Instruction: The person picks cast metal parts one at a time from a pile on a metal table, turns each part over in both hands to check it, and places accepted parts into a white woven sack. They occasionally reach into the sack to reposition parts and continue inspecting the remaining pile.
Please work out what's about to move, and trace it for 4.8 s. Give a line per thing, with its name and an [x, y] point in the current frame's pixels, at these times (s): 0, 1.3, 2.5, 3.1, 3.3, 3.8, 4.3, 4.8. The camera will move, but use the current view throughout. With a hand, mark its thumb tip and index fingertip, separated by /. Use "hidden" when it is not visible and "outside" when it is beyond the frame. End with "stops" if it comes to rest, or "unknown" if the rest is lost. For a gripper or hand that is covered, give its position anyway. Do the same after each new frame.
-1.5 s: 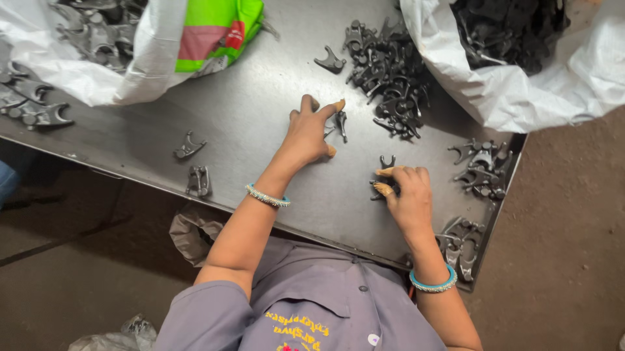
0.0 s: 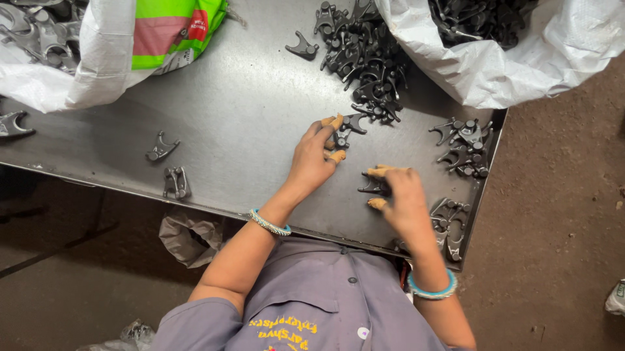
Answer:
cast metal fork: [376, 185] [323, 169] [338, 179] [320, 159] [330, 164] [332, 170] [339, 171] [340, 174]
cast metal fork: [340, 139] [346, 132] [362, 147] [380, 152] [390, 160] [348, 165] stops
left hand: [342, 155]/[338, 123] [329, 134]/[340, 146] [342, 153]/[353, 156] [323, 136]/[333, 136] [335, 142]/[346, 142] [336, 143]/[348, 146] [347, 147]/[356, 146] [350, 151]/[360, 153]
right hand: [374, 203]/[377, 175] [368, 149]/[363, 126] [371, 158]/[374, 144] [394, 151]/[393, 145] [404, 157]/[398, 150] [379, 146]/[379, 138] [361, 190]/[374, 168] [404, 178]/[409, 167]

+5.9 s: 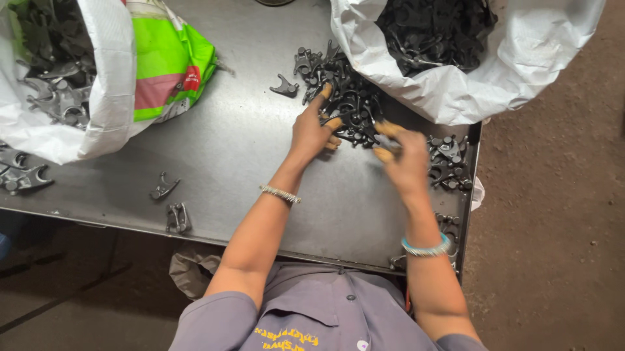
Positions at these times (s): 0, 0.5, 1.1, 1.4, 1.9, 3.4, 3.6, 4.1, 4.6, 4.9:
cast metal fork: hidden [366, 167] [387, 177] [389, 180] [375, 195] [333, 212] [334, 214] [331, 215] hidden hidden
cast metal fork: hidden hidden [369, 188] [369, 188] hidden [363, 198] [363, 189] [343, 205] hidden hidden
cast metal fork: hidden hidden [315, 174] [315, 174] [315, 174] [315, 174] [315, 174] [315, 174] [352, 185] [368, 186]
cast metal fork: hidden hidden [319, 183] [315, 186] [340, 216] [322, 216] [322, 218] [325, 219] hidden hidden
left hand: [338, 123]/[326, 92] [340, 158]/[337, 128] [332, 184]/[331, 169] [333, 181]/[339, 177] [353, 196]/[360, 201] [340, 189]/[348, 195] [341, 191]/[349, 198] [337, 182]/[353, 195] [420, 31]/[412, 19] [365, 162]/[367, 149]
right hand: [379, 151]/[384, 131] [361, 172]/[368, 161] [385, 186]/[391, 165] [383, 187]/[392, 169] [389, 194]/[389, 176] [379, 202]/[378, 180] [372, 196]/[371, 187] [360, 208]/[366, 190] [376, 200]/[369, 179] [373, 204]/[377, 182]

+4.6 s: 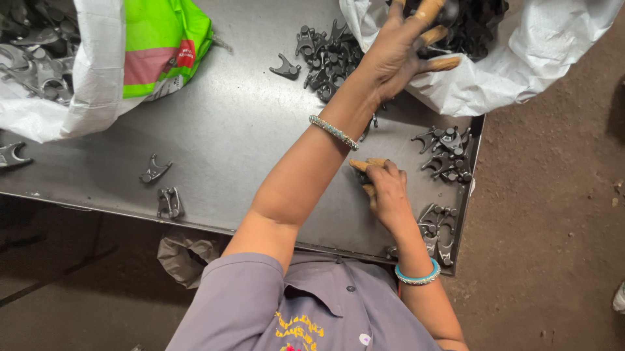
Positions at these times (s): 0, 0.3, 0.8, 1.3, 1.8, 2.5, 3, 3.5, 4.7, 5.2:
cast metal fork: [363, 176] [384, 179] [368, 181] [325, 153] hidden hidden hidden hidden hidden hidden
cast metal fork: hidden hidden hidden hidden [344, 165] [361, 184] [367, 187] [321, 193] [328, 167] hidden
cast metal fork: hidden hidden hidden hidden [346, 147] [346, 147] [346, 147] [357, 167] [330, 154] hidden
cast metal fork: hidden hidden hidden hidden [344, 157] [344, 157] [344, 157] [344, 157] hidden [369, 167]
cast metal fork: hidden hidden hidden hidden [324, 125] [321, 156] stops
left hand: [433, 15]/[423, 1] [365, 150]/[368, 137] [345, 179]/[347, 177] [342, 128]/[343, 126] [337, 141]/[331, 121] [329, 176]/[332, 172] [346, 189]/[348, 194] [325, 166]/[334, 181] [339, 136]/[349, 147] [488, 68]/[477, 22]
right hand: [373, 189]/[367, 167] [371, 193]/[375, 171] [378, 185]/[374, 177] [353, 152]/[364, 128] [351, 175]/[351, 152] [370, 193]/[374, 169] [373, 193]/[375, 174] [355, 178]/[369, 159] [346, 168]/[356, 145] [357, 174]/[365, 157]

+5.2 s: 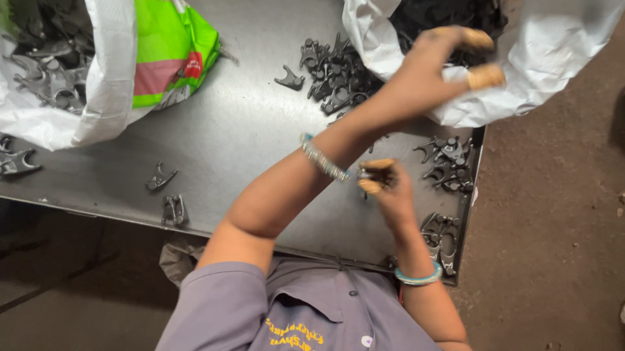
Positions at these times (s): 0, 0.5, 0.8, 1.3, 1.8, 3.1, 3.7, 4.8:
pile of cast metal forks: [337, 73] [337, 73] [337, 73] [337, 73] [343, 82] [318, 142] [329, 137] [327, 133]
cast metal fork: [374, 176] [375, 203] [363, 196] hidden hidden hidden hidden hidden
left hand: [490, 80]/[479, 36] outside outside [448, 318]/[462, 315] [344, 80]/[334, 10] [369, 38]/[349, 7] [355, 66]/[360, 33] [369, 86]/[371, 63]
right hand: [361, 182]/[369, 166] [394, 194]/[386, 184] [373, 180]/[377, 178] [357, 121]/[381, 98] [346, 114]/[379, 70] [369, 112]/[381, 101] [338, 99]/[348, 89] [362, 88]/[369, 85]

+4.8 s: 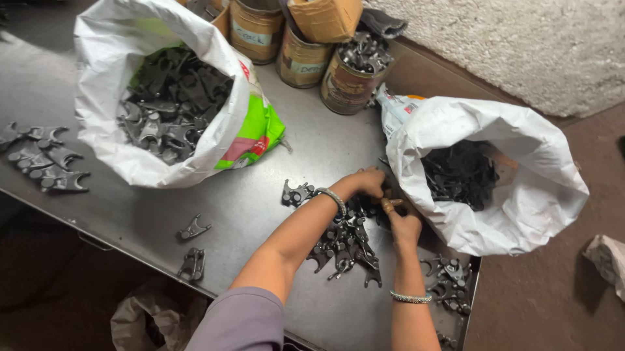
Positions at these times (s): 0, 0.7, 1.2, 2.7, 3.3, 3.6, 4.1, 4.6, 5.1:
white woven sack of dark parts: [480, 174] [490, 152] [485, 152] [484, 156] [481, 160] [469, 159] [406, 116] [409, 127] [470, 201]
pile of cast metal forks: [347, 229] [330, 218] stops
left hand: [390, 200]/[394, 182] [465, 119]/[453, 118] [466, 118]/[451, 108] [467, 120]/[453, 111] [462, 122]/[439, 130] [457, 122]/[441, 130] [454, 116]/[433, 134] [413, 162]/[397, 146] [166, 170]/[115, 135]
right hand: [383, 200]/[389, 199] [419, 190]/[422, 178] [361, 190]/[370, 172] [345, 159]/[359, 145] [351, 144]/[351, 124] [361, 122]/[364, 107] [362, 129]/[365, 114] [371, 153]/[375, 136] [361, 206]/[366, 186]

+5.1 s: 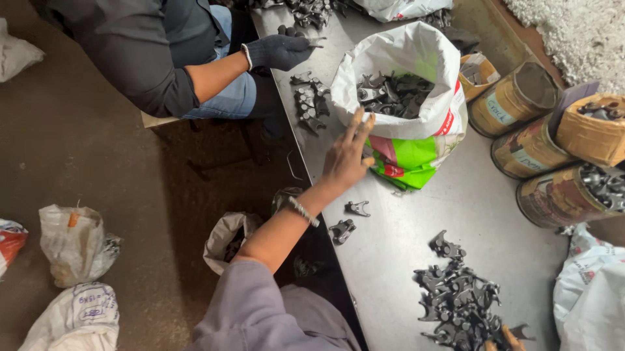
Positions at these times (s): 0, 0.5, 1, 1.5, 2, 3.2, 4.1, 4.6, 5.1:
pile of cast metal forks: [459, 300] [459, 300] [460, 315] [468, 311] [464, 306] stops
cast metal fork: hidden hidden outside outside outside [395, 329] outside [391, 350] [399, 324]
cast metal fork: hidden hidden hidden outside outside outside outside outside [404, 329]
cast metal fork: hidden hidden hidden outside outside outside outside outside [410, 331]
left hand: [374, 163]/[372, 122] [403, 250]/[414, 209] [426, 330]/[438, 270] [430, 317]/[451, 271] outside [404, 346]/[407, 341] outside [420, 346]/outside [426, 329]/[427, 333]
right hand: [482, 310]/[502, 299] outside outside outside outside outside outside outside outside

